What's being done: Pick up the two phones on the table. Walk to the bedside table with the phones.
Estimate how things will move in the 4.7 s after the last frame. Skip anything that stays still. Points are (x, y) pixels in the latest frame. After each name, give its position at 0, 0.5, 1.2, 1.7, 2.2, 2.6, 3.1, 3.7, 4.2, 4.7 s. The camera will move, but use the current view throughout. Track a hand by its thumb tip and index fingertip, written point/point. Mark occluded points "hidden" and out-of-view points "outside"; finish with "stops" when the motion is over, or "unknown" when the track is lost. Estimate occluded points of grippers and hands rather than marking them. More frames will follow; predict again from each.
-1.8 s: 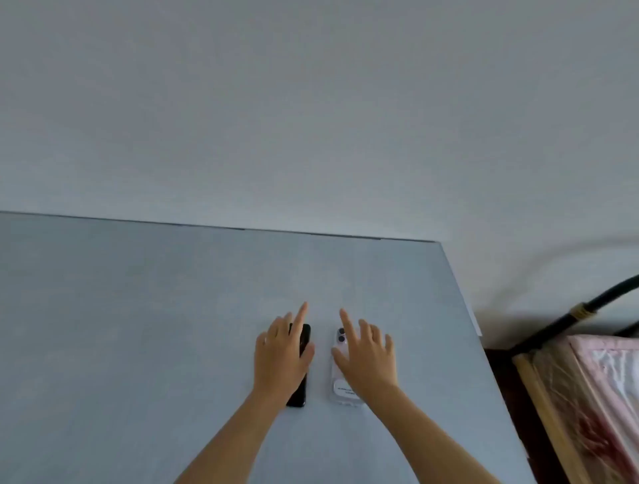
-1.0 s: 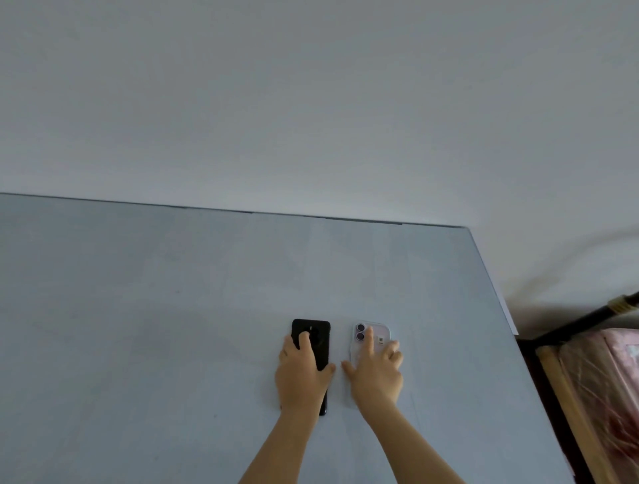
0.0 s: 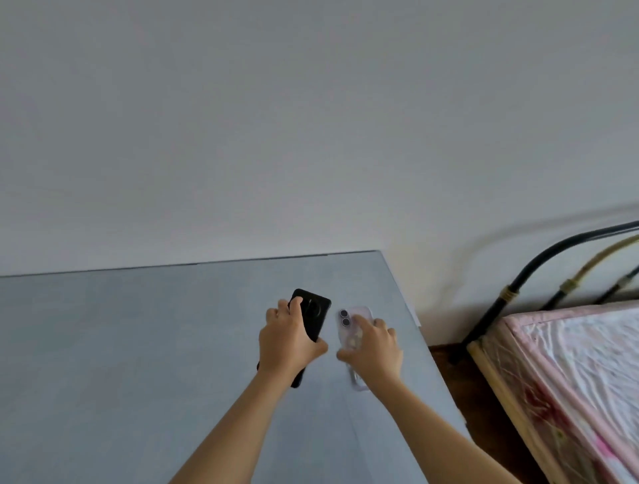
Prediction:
black phone: (304, 334) (392, 339) hidden hidden hidden hidden hidden hidden hidden hidden
lilac phone with flower grip: (356, 345) (479, 397) hidden hidden hidden hidden hidden hidden hidden hidden
left hand: (318, 341)/(298, 303) (414, 343)/(397, 286) unknown
right hand: (340, 352)/(352, 321) (452, 392)/(490, 349) unknown

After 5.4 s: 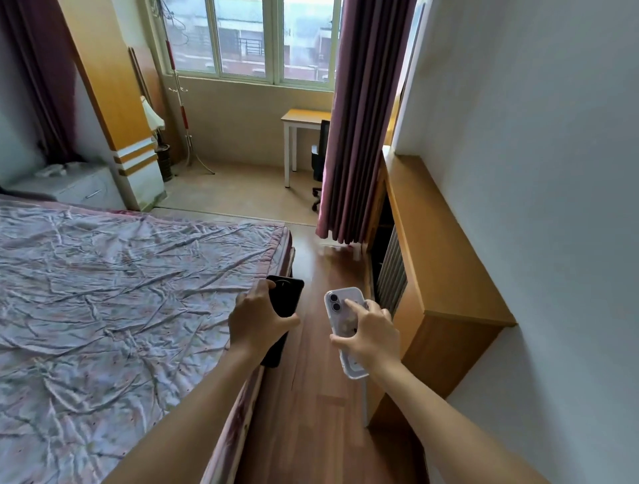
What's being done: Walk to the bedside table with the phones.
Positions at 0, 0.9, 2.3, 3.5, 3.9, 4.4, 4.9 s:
black phone: (280, 317) (306, 186) (298, 128) (226, 123) (190, 122) (142, 122) (93, 122)
lilac phone with flower grip: (348, 331) (346, 205) (323, 137) (239, 127) (200, 123) (151, 123) (105, 121)
left hand: (297, 314)/(272, 285) (313, 193)/(298, 180) (300, 136)/(290, 130) (226, 130)/(213, 127) (191, 130)/(177, 127) (144, 130)/(130, 128) (97, 130)/(81, 129)
right hand: (331, 333)/(347, 296) (335, 203)/(345, 187) (318, 137)/(319, 130) (238, 129)/(231, 124) (199, 126)/(191, 122) (151, 126)/(141, 122) (104, 124)/(94, 120)

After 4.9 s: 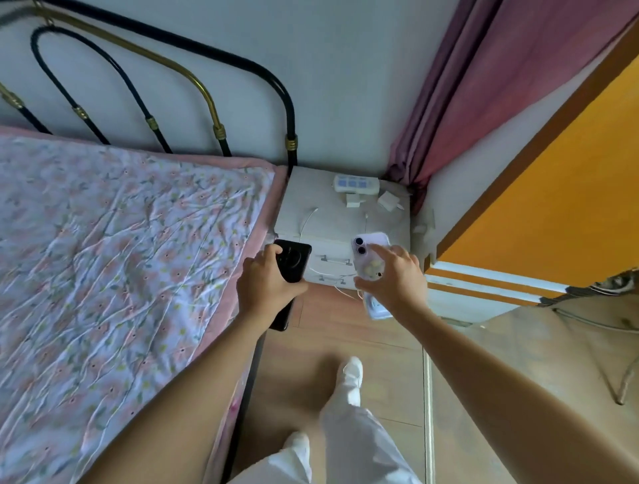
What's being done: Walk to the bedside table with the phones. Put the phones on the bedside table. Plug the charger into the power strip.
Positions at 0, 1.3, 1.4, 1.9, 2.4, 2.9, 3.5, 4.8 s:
black phone: (288, 279) (299, 202) (297, 203) (297, 207) (296, 198) stops
lilac phone with flower grip: (373, 273) (335, 215) (332, 215) stops
small white charger: (352, 201) (352, 201) (352, 201) (352, 201) (352, 201) (352, 203) (352, 179) hidden
left hand: (304, 283)/(279, 252) (308, 203)/(296, 193) (305, 205)/(295, 194) (309, 214)/(296, 201) (329, 189)/(319, 177) (344, 190)/(340, 174) (342, 190)/(339, 175) (340, 194)/(340, 176)
right hand: (355, 279)/(370, 243) (324, 214)/(339, 202) (321, 214)/(336, 202) (318, 216)/(336, 205) (340, 198)/(347, 193) (348, 207)/(352, 196) (349, 178)/(349, 176) (340, 180)/(342, 179)

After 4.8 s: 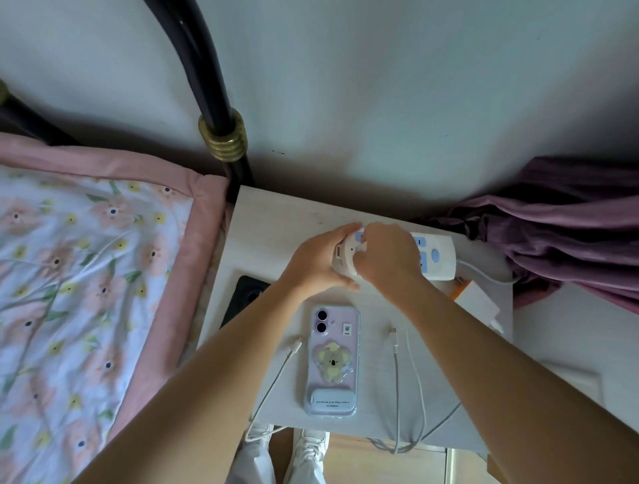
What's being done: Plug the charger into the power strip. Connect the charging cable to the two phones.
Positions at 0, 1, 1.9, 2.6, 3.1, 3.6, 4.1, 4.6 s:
large white charger with orange end: (475, 303) (465, 302) (452, 271) (437, 269) (433, 271) (426, 272) (433, 263) (433, 263)
white charging cable: (275, 431) (275, 431) (275, 431) (275, 431) (275, 431) (275, 431) (296, 462) (281, 459)
left hand: (361, 290)/(360, 226) (369, 283)/(373, 228) (373, 285)/(376, 236) (374, 284)/(375, 232) (375, 283)/(374, 234) (359, 285)/(363, 233) (295, 333)/(283, 323) (252, 340)/(245, 340)
right hand: (364, 252)/(367, 241) (454, 319)/(471, 273) (442, 268)/(443, 247) (435, 253)/(426, 246) (429, 249)/(422, 238) (426, 252)/(422, 238) (309, 256)/(295, 256) (287, 313)/(292, 326)

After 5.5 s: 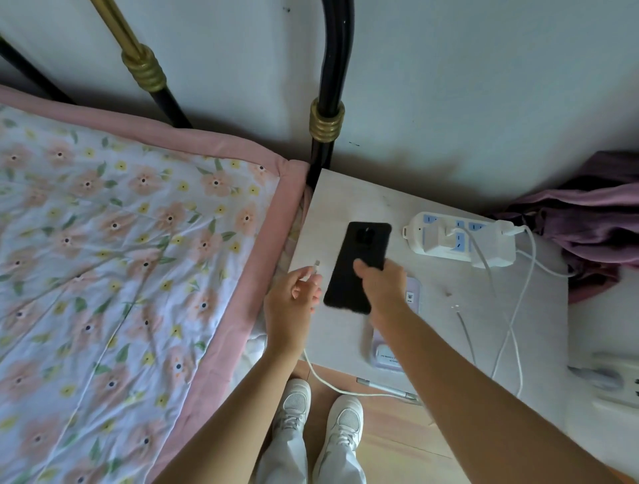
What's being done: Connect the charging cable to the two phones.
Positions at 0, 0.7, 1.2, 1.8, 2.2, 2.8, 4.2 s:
black phone: (356, 267) (358, 239) (359, 243) (361, 242) (359, 241) (352, 257) (398, 266)
white charging cable: (341, 392) (348, 388) (347, 389) (347, 389) (346, 390) (351, 401) (351, 401)
white charging cable: (469, 344) (469, 344) (469, 344) (469, 344) (469, 344) (469, 344) (514, 370)
left hand: (315, 275)/(319, 278) (348, 276)/(344, 304) (343, 280)/(332, 310) (343, 281)/(330, 312) (339, 284)/(344, 312) (331, 276)/(315, 267) (394, 316)/(373, 300)
right hand: (354, 264)/(362, 264) (357, 232)/(361, 237) (358, 235)/(360, 239) (361, 233)/(364, 237) (358, 234)/(362, 235) (349, 252)/(353, 251) (428, 313)/(426, 317)

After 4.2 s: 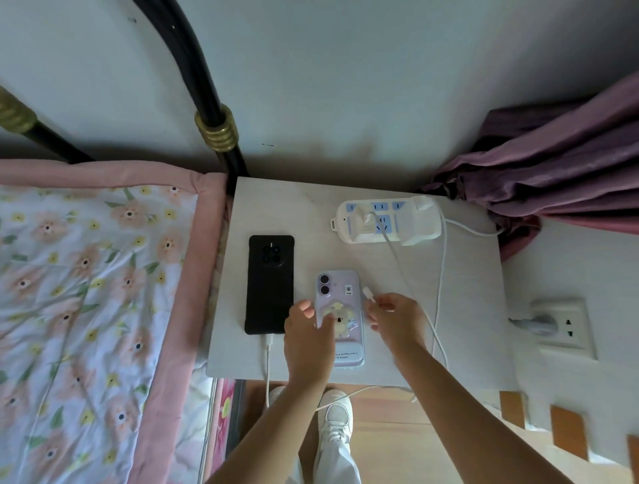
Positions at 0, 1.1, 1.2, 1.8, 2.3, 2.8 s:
lilac phone with flower grip: (339, 317) (304, 260) (304, 259) (315, 259) (329, 286) (336, 285)
white charging cable: (439, 344) (419, 356) (418, 354) (419, 353) (433, 368) (433, 365)
left hand: (331, 313)/(311, 301) (292, 252)/(299, 250) (292, 251)/(298, 248) (303, 251)/(312, 249) (322, 280)/(321, 280) (325, 279)/(305, 276)
right hand: (366, 301)/(365, 306) (338, 292)/(328, 308) (337, 293)/(326, 309) (337, 302)/(327, 320) (333, 341)/(330, 355) (330, 338)/(337, 349)

